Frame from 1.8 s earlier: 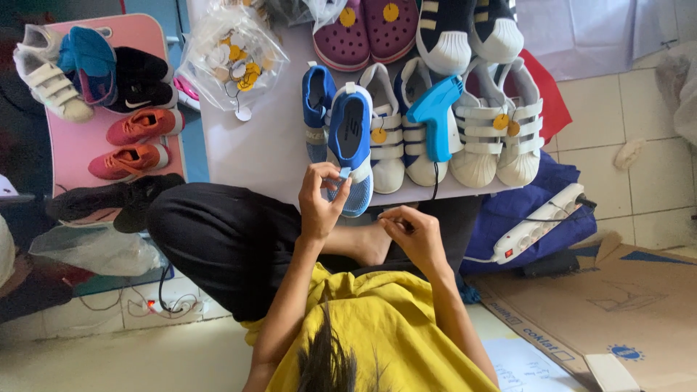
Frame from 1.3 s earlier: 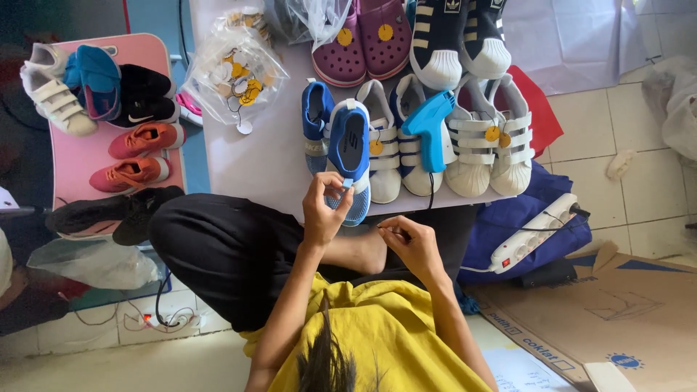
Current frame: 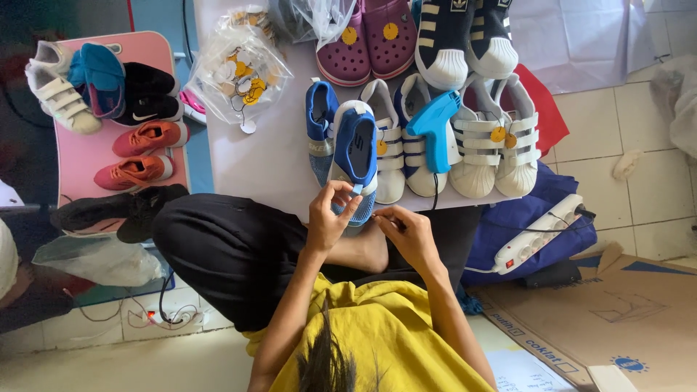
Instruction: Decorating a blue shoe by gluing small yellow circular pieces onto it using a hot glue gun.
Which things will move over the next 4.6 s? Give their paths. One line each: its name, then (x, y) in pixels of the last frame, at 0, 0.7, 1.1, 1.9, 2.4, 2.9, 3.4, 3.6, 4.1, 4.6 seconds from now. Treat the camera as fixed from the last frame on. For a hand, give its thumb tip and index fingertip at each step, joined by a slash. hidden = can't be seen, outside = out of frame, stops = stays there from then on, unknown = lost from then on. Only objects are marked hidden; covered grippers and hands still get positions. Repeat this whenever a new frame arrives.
yellow round tag with black string: (391, 222) (382, 203) stops
right hand: (379, 220)/(374, 214) (370, 201)/(366, 195) (368, 199)/(366, 194) (368, 200)/(364, 196) (368, 198)/(365, 194) (366, 198)/(364, 195) (367, 199)/(363, 195) (369, 197)/(363, 192) (375, 194)/(370, 192) (376, 193)/(369, 192)

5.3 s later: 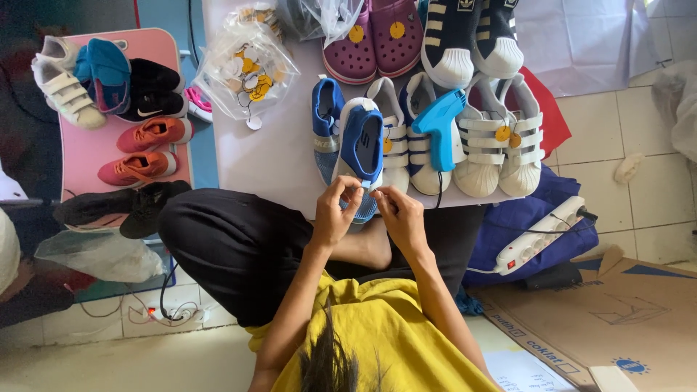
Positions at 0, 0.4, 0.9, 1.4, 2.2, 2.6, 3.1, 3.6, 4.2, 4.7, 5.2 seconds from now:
left hand: (362, 189)/(361, 187) (363, 193)/(362, 190) (360, 193)/(357, 192) (361, 193)/(357, 191) (365, 192)/(349, 191) (363, 193)/(346, 194) (324, 310)/(326, 304) unknown
right hand: (377, 192)/(371, 193) (373, 191)/(368, 195) (369, 192)/(368, 200) (366, 193)/(370, 202) (367, 194)/(368, 189) stops

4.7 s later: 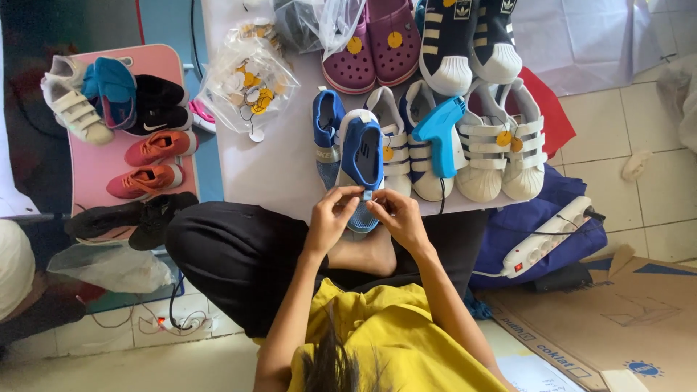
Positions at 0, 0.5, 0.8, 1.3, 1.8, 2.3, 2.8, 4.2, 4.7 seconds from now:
yellow round tag with black string: (381, 201) (379, 205) (374, 206) (375, 201) (383, 202) (381, 215) (382, 216) (383, 228) (382, 230)
left hand: (357, 200)/(361, 191) (362, 205)/(360, 202) (352, 211)/(353, 209) (322, 213)/(325, 213) (328, 231)/(336, 233) (344, 240)/(348, 231) (347, 227)/(347, 224) (379, 233)/(378, 232) (378, 233)/(378, 231)
right hand: (367, 203)/(369, 201) (367, 205)/(368, 200) (375, 210)/(367, 199) (405, 212)/(398, 200) (430, 219)/(425, 207) (409, 227)/(409, 220) (398, 227)/(398, 219) (389, 233)/(388, 223) (385, 238)/(387, 230)

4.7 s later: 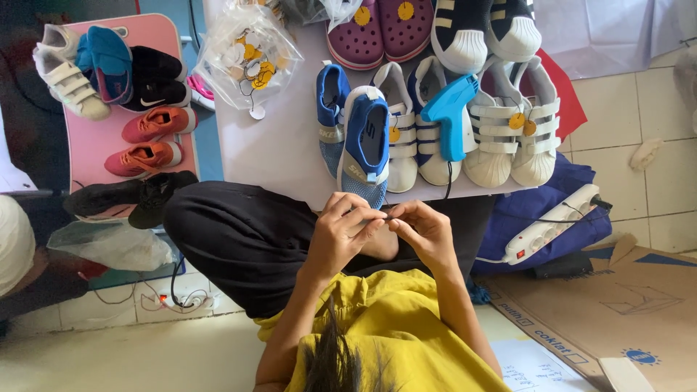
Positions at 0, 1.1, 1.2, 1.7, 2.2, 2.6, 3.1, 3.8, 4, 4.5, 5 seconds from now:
right hand: (389, 223)/(392, 215) (397, 209)/(395, 205) (397, 210)/(394, 205) (409, 202)/(407, 197) (403, 202)/(399, 197) (398, 205)/(392, 201) (396, 206)/(390, 202) (392, 210)/(389, 207) stops

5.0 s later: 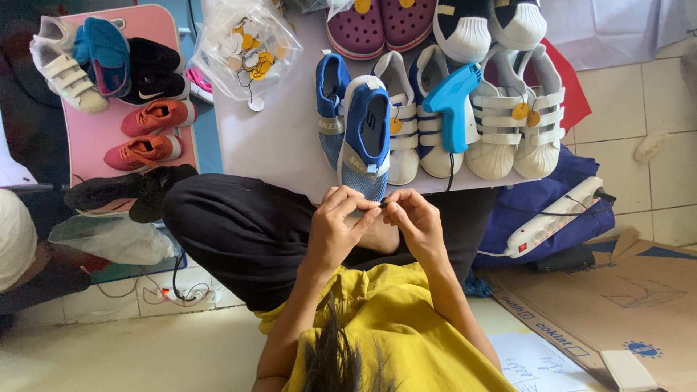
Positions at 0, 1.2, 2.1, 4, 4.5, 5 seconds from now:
yellow round tag with black string: (383, 204) (382, 204) (378, 204) (362, 201) (366, 203) (372, 198)
left hand: (377, 209)/(375, 210) (376, 207)/(375, 208) (377, 210)/(374, 210) (360, 207)/(356, 208) (365, 207)/(360, 207) (373, 201)/(367, 205)
right hand: (391, 205)/(388, 202) (391, 206)/(387, 202) (384, 209)/(382, 200) outside (380, 222)/(375, 196) (369, 215)/(373, 189)

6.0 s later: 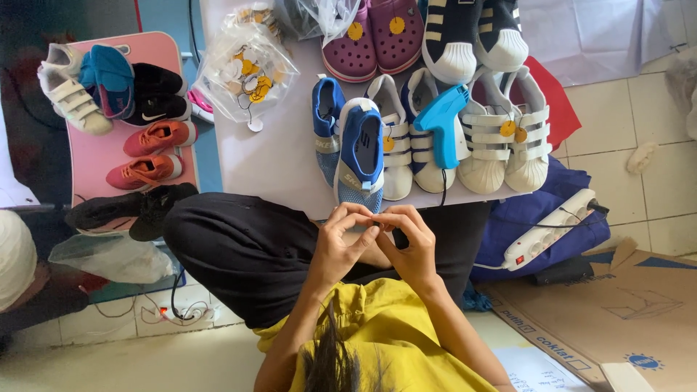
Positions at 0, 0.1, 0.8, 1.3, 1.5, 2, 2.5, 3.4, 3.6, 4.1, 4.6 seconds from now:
right hand: (373, 226)/(372, 215) (375, 226)/(373, 215) (374, 232)/(368, 214) (371, 231)/(370, 218) (372, 230)/(373, 219) (377, 230)/(383, 218) (380, 229)/(383, 223) stops

